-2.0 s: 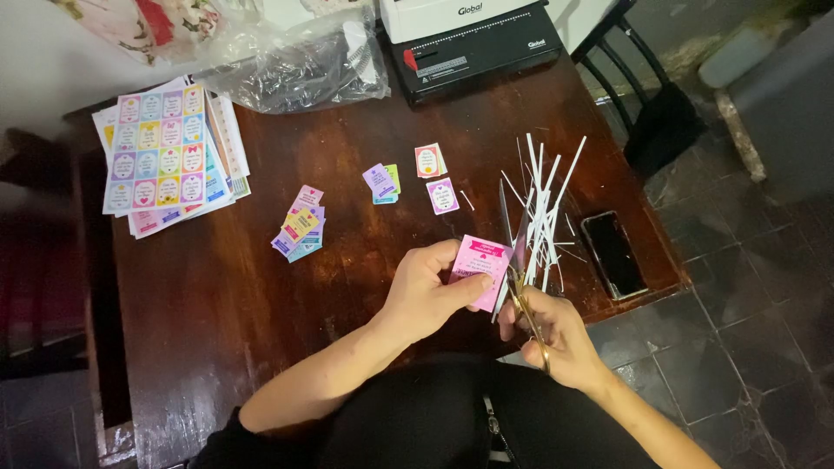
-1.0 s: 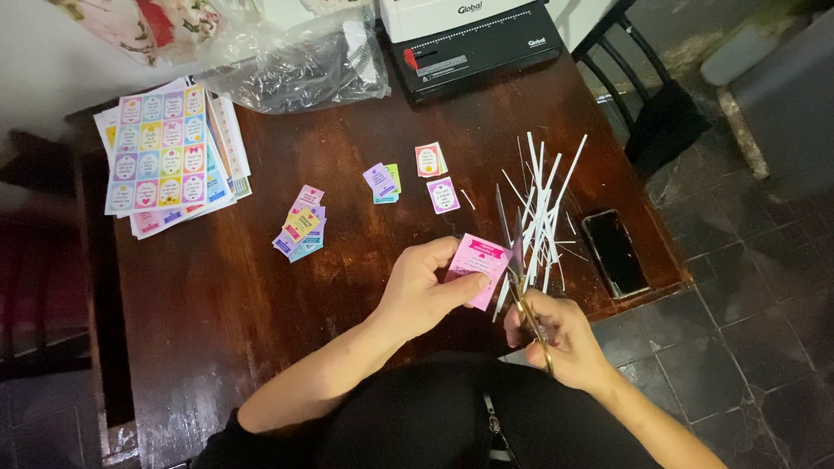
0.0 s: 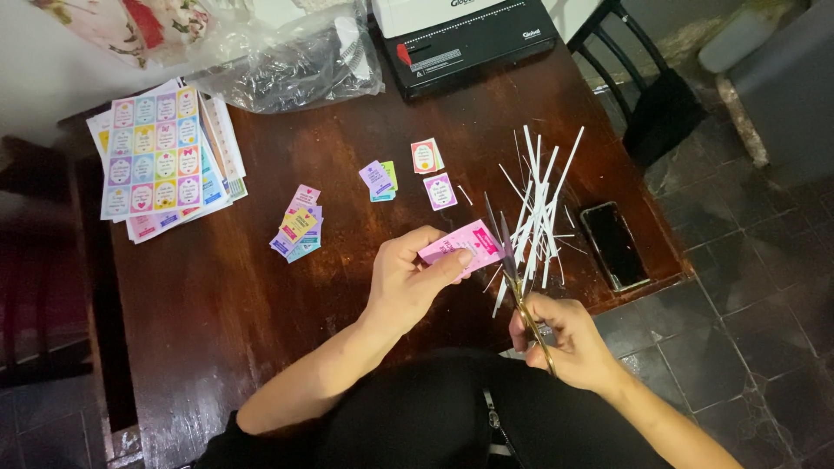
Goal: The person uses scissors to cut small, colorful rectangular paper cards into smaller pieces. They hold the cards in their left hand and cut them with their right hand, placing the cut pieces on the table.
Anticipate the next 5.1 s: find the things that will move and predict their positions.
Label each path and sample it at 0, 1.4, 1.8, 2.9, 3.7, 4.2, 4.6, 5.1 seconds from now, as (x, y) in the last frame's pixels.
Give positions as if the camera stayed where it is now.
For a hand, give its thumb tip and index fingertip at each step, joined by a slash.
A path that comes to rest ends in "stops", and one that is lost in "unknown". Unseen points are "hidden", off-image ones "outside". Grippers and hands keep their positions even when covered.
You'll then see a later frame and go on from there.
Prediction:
gold-handled scissors: (513, 281) (511, 280) (510, 284) (564, 263) (497, 288) (497, 290) (500, 291) (524, 233)
pink paper card: (461, 250) (465, 274) (460, 269) (464, 266) (458, 296) (457, 297) (450, 288) (464, 296)
left hand: (467, 254)/(466, 254) (476, 275)/(469, 278) (467, 267)/(463, 263) (477, 267)/(464, 265) (477, 297)/(473, 296) (475, 299)/(469, 296) (464, 290)/(456, 286) (475, 296)/(468, 289)
right hand: (531, 362)/(522, 337) (529, 354)/(523, 336) (527, 357)/(528, 340) (569, 309)/(549, 310) (523, 359)/(522, 342) (521, 363)/(525, 344) (530, 362)/(530, 348) (488, 285)/(500, 273)

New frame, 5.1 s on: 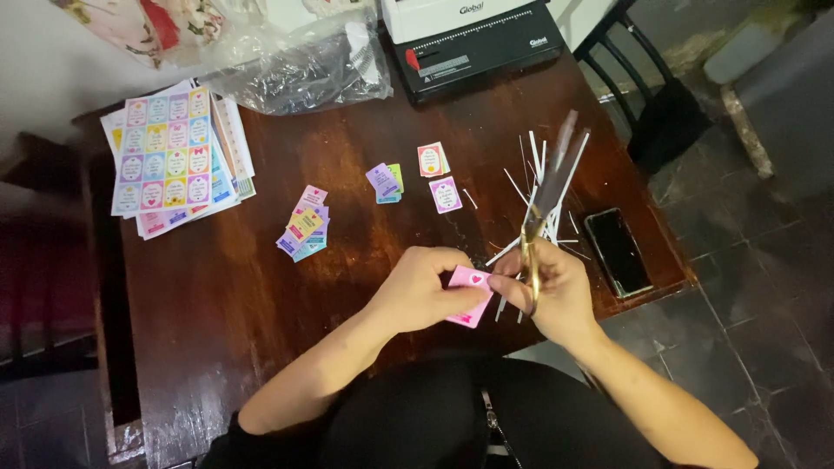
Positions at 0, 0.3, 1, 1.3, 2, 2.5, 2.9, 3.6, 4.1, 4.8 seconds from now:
gold-handled scissors: (529, 234) (517, 246) (499, 291) (499, 292) (503, 303) (503, 303) (505, 302) (534, 302) (567, 304) (552, 288)
pink paper card: (468, 296) (458, 267) (450, 289) (449, 292) (444, 290) (451, 291) (452, 285) (479, 279) (379, 209) (375, 185)
left hand: (479, 295)/(472, 289) (472, 267)/(465, 272) (466, 292)/(457, 290) (468, 293)/(457, 292) (452, 299)/(451, 283) (457, 303)/(451, 289) (453, 298)/(446, 285) (470, 295)/(465, 277) (383, 205)/(380, 200) (308, 249)/(284, 230)
right hand: (492, 286)/(504, 273) (493, 307)/(503, 300) (528, 359)/(525, 345) (529, 360)/(526, 346) (541, 370)/(545, 352) (533, 369)/(538, 358) (560, 370)/(558, 350) (567, 368)/(581, 353) (584, 334)/(556, 345) (561, 323)/(544, 331)

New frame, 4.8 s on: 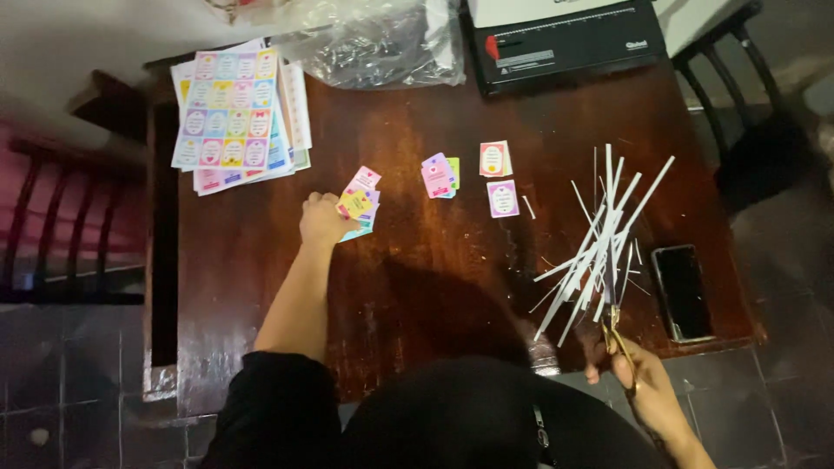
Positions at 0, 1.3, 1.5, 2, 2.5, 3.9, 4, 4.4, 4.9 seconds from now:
gold-handled scissors: (612, 320) (594, 311) (610, 250) (654, 255) (703, 271) (666, 283) stops
yellow paper card: (354, 202) (392, 208) (534, 268) (614, 323) (638, 338) (639, 358) (631, 355) (630, 355) (637, 357)
left hand: (357, 229)/(336, 206) (382, 212)/(383, 200) (492, 255)/(495, 243) (552, 268)/(559, 266) (556, 275)/(568, 274) (525, 277)/(533, 285) (520, 275)/(533, 284) (520, 275)/(530, 284) (520, 277)/(537, 285)
right hand: (619, 361)/(593, 362) (578, 355)/(576, 343) (552, 286)/(564, 272) (591, 296)/(603, 288) (626, 315)/(639, 308) (606, 325)/(612, 311) (601, 325)/(607, 314) stops

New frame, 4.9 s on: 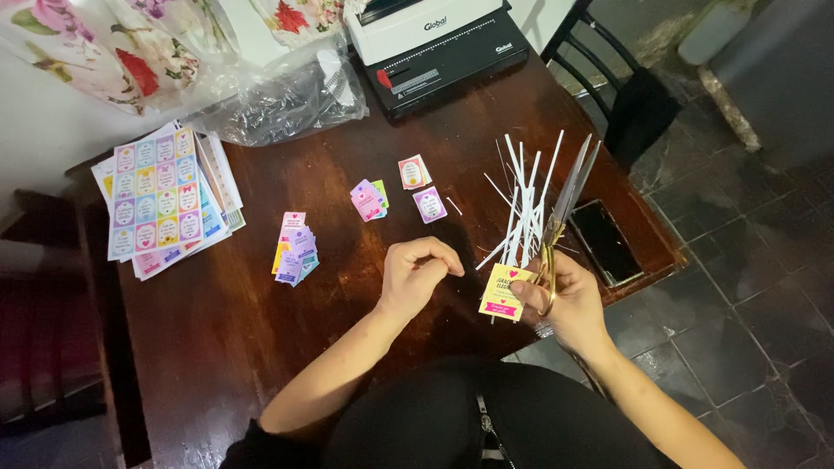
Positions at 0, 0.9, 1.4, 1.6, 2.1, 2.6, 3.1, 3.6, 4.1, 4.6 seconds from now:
gold-handled scissors: (551, 232) (499, 227) (523, 220) (518, 208) (524, 220) (522, 238) (473, 274) (472, 276) (476, 278) (489, 285)
yellow paper card: (507, 292) (465, 281) (475, 296) (468, 293) (454, 272) (429, 257) (428, 255) (431, 255) (428, 256) (442, 277)
left hand: (442, 266)/(457, 269) (475, 290)/(473, 257) (471, 294)/(480, 250) (467, 292)/(472, 245) (465, 275)/(463, 264) (437, 252)/(440, 252) (432, 246)/(434, 244) (433, 247)/(432, 254) (434, 248)/(437, 244) (449, 276)/(447, 273)
right hand: (515, 286)/(521, 280) (480, 257)/(490, 245) (492, 250)/(500, 245) (497, 249)/(509, 250) (485, 269)/(496, 262) (510, 278)/(513, 277) (488, 331)/(474, 317) (479, 329)/(478, 317) (483, 330)/(487, 323) (520, 340)/(520, 333)

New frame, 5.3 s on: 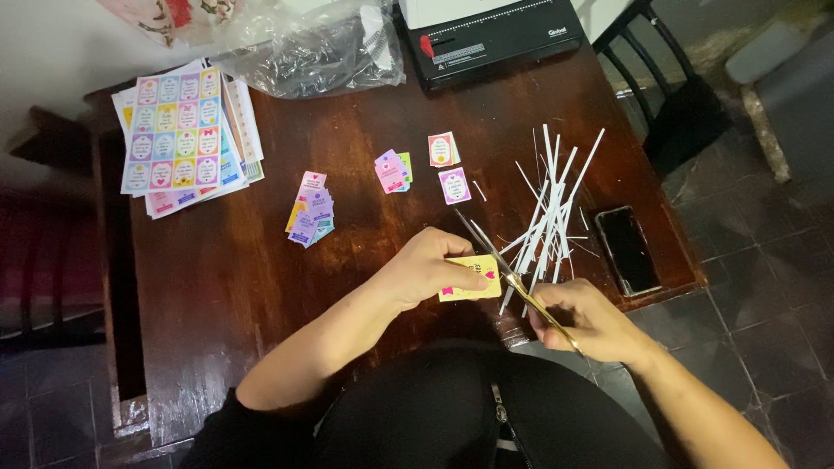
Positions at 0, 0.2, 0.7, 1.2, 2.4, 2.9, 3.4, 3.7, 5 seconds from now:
gold-handled scissors: (515, 281) (513, 281) (529, 275) (545, 254) (511, 272) (516, 276) (533, 267) (512, 273) (517, 268)
yellow paper card: (469, 278) (467, 278) (467, 278) (460, 233) (470, 246) (470, 249) (462, 242) (474, 238) (478, 242)
left hand: (481, 282)/(480, 279) (479, 284)/(478, 279) (474, 289)/(471, 283) (470, 226)/(468, 223) (480, 241)/(480, 238) (479, 247)/(477, 244) (471, 238)/(463, 235) (476, 230)/(473, 234) (479, 238)/(475, 242)
right hand: (546, 342)/(543, 330) (549, 345)/(546, 334) (560, 336)/(568, 327) (543, 310)/(526, 299) (524, 333)/(511, 317) (542, 341)/(536, 333) (550, 329)/(541, 320) (523, 328)/(505, 315) (532, 329)/(526, 319)

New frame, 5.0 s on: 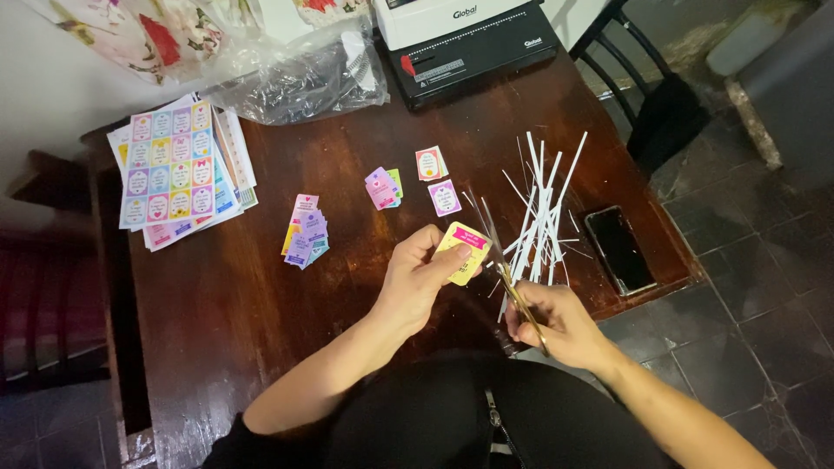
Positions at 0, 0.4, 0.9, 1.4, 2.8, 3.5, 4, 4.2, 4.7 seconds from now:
gold-handled scissors: (506, 276) (511, 280) (548, 271) (580, 304) (560, 256) (554, 258) (457, 256) (446, 263) (457, 264)
yellow paper card: (461, 253) (466, 256) (402, 196) (385, 188) (354, 182) stops
purple paper card: (313, 227) (313, 227) (313, 227) (313, 227) (313, 227) (311, 216) (369, 227) (357, 242) (393, 251)
left hand: (464, 249)/(462, 253) (466, 253)/(461, 257) (402, 214)/(400, 204) (374, 190)/(384, 180) (329, 222)/(297, 214) (326, 226)/(308, 219) (397, 236)/(401, 227) (396, 246)/(403, 229) (425, 258)/(432, 244)
right hand: (523, 335)/(519, 326) (533, 342)/(532, 331) (558, 322)/(553, 323) (581, 342)/(574, 343) (543, 290)/(548, 287) (542, 288)/(545, 284) (461, 305)/(465, 297) (455, 316)/(458, 306) (466, 315)/(467, 308)

